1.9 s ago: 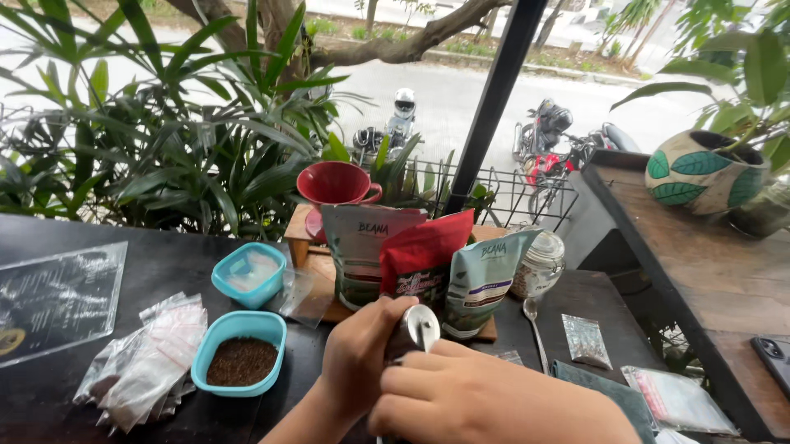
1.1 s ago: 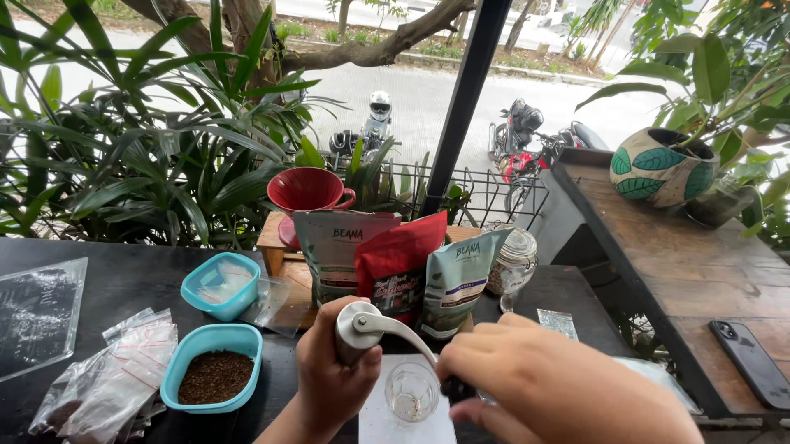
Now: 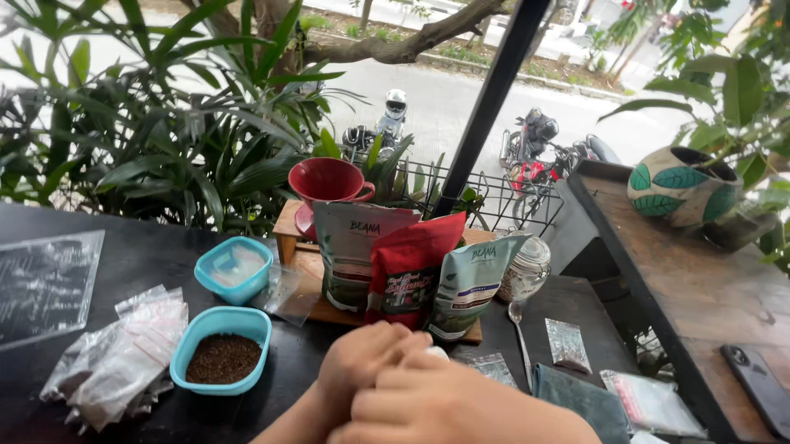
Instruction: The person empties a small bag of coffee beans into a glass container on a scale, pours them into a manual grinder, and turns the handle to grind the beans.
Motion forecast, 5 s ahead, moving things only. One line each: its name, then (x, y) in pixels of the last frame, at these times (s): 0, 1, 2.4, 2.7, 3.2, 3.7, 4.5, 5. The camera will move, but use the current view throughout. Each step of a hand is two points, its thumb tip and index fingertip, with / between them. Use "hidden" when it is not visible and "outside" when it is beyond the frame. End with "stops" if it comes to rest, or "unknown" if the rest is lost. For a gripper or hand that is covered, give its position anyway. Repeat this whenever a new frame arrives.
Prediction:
steel manual coffee grinder: (432, 355) (422, 395) hidden (400, 373) (406, 336) (386, 361) (432, 403) (380, 310)
metal crank handle with black knob: hidden (401, 337) hidden (412, 300) (425, 341) (410, 298) (407, 364) (430, 319)
left hand: (424, 351)/(426, 342) (432, 427)/(428, 359) (417, 342)/(413, 330) (418, 393)/(410, 335) (409, 339)/(410, 308) (406, 385)/(395, 328) (435, 406)/(437, 364) (399, 321)/(390, 297)
right hand: outside/(377, 440) (396, 313)/(382, 286) (363, 409)/(352, 399) (431, 281)/(420, 259) outside (452, 288)/(423, 272) (398, 321)/(375, 310) (477, 387)/(447, 402)

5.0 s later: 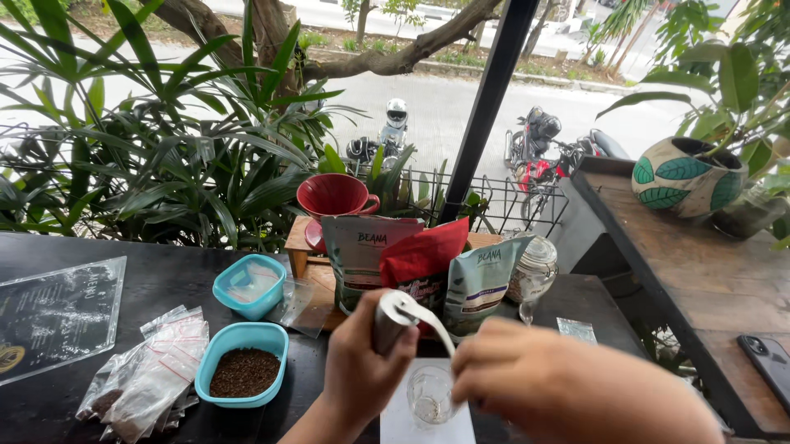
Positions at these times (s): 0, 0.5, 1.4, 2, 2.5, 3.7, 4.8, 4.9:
steel manual coffee grinder: (391, 322) (423, 393) (446, 408) (404, 330) (393, 356) (383, 316) (409, 330) (404, 329)
metal crank handle with black knob: (439, 329) (422, 326) (434, 354) (427, 331) (438, 314) (435, 327) (439, 343) (409, 392)
left hand: (411, 332)/(400, 308) (445, 414)/(436, 359) (465, 421)/(456, 372) (412, 333)/(408, 308) (411, 371)/(403, 332) (401, 321)/(392, 304) (421, 334)/(416, 313) (427, 353)/(424, 319)
right hand: (487, 394)/(459, 409) (438, 301)/(420, 288) (432, 322)/(416, 333) (419, 419)/(410, 430) (463, 311)/(479, 315) (457, 391)/(446, 380) (451, 433)/(426, 418) (419, 407)/(386, 392)

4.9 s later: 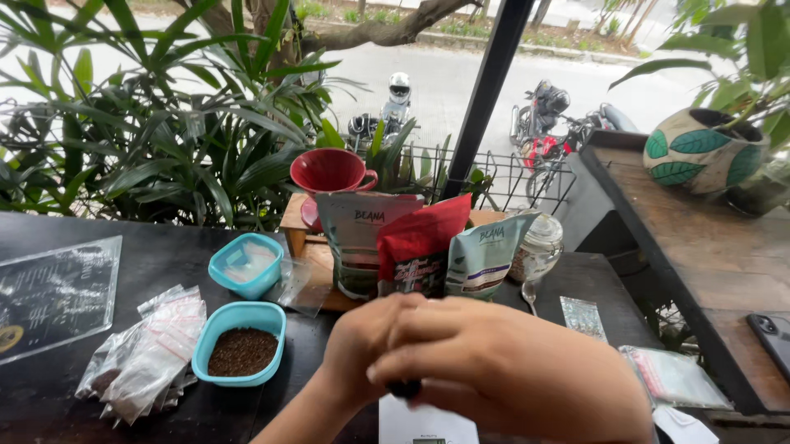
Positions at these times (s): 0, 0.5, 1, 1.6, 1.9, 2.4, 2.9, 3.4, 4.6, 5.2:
steel manual coffee grinder: (401, 313) (375, 305) (443, 382) (409, 334) (413, 355) (426, 317) (378, 306) (444, 386) (376, 300) (427, 381)
metal crank handle with black knob: (402, 382) (436, 288) (419, 331) (412, 376) (432, 293) (427, 318) (436, 285) (429, 339) (433, 283) (426, 313)
left hand: (425, 338)/(422, 304) (397, 317)/(383, 290) (452, 409)/(439, 356) (432, 343)/(423, 314) (433, 372)/(423, 326) (424, 342)/(428, 315) (396, 313)/(392, 293) (456, 401)/(443, 356) (396, 307)/(391, 291) (442, 408)/(437, 345)
right hand: (413, 398)/(378, 382) (479, 316)/(457, 300) (428, 308)/(395, 289) (413, 385)/(396, 388) (465, 281)/(446, 261) (406, 411)/(412, 409) (478, 321)/(476, 316) (422, 314)/(409, 308) (470, 327)/(472, 314) (435, 293)/(423, 270)

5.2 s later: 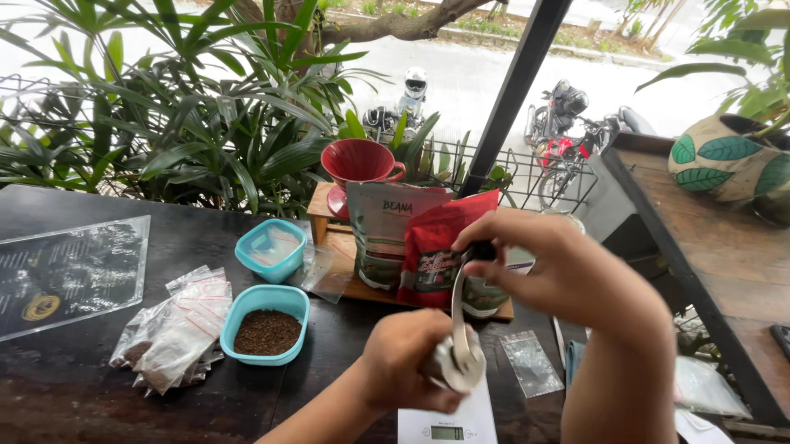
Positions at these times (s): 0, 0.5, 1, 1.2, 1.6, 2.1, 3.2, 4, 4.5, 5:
steel manual coffee grinder: (453, 365) (432, 306) (421, 312) (424, 301) (458, 333) (431, 318) (419, 296) (535, 247) (525, 231) (529, 187)
metal crank handle with black knob: (457, 300) (466, 324) (483, 295) (474, 320) (451, 364) (497, 313) (519, 377) stops
left hand: (468, 391)/(462, 332) (443, 316)/(440, 288) (443, 338)/(430, 295) (442, 313)/(430, 286) (472, 359)/(459, 324) (453, 340)/(443, 306) (432, 305)/(427, 289) (543, 219)/(569, 202) (535, 220)/(587, 184) (543, 199)/(539, 159)
right hand: (466, 281)/(455, 258) (457, 410)/(456, 383) (523, 332)/(526, 318) (501, 405)/(495, 396) (433, 391)/(432, 381) (534, 368)/(521, 352) (512, 439)/(504, 427) (560, 318)/(494, 297) (517, 310)/(488, 273) (490, 236)/(489, 230)

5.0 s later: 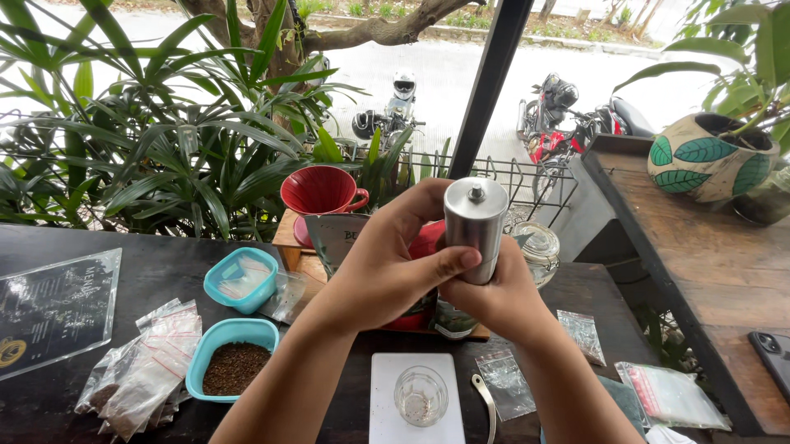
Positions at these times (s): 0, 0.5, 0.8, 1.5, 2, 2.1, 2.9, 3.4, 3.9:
steel manual coffee grinder: (473, 232) (443, 231) (427, 246) (447, 221) (444, 220) (443, 222) (442, 220) (436, 213) (447, 218)
left hand: (477, 255)/(477, 208) (461, 229)/(449, 197) (427, 265)/(453, 227) (469, 237)/(426, 206) (466, 235)/(422, 204) (466, 233)/(420, 204) (466, 235)/(418, 204) (462, 229)/(415, 198) (471, 238)/(428, 206)
right hand: (441, 278)/(441, 271) (421, 275)/(427, 245) (415, 296)/(395, 260) (428, 267)/(439, 254) (432, 261)/(447, 253) (430, 265)/(443, 251) (428, 265)/(439, 245) (426, 261)/(446, 254) (434, 264)/(445, 253)

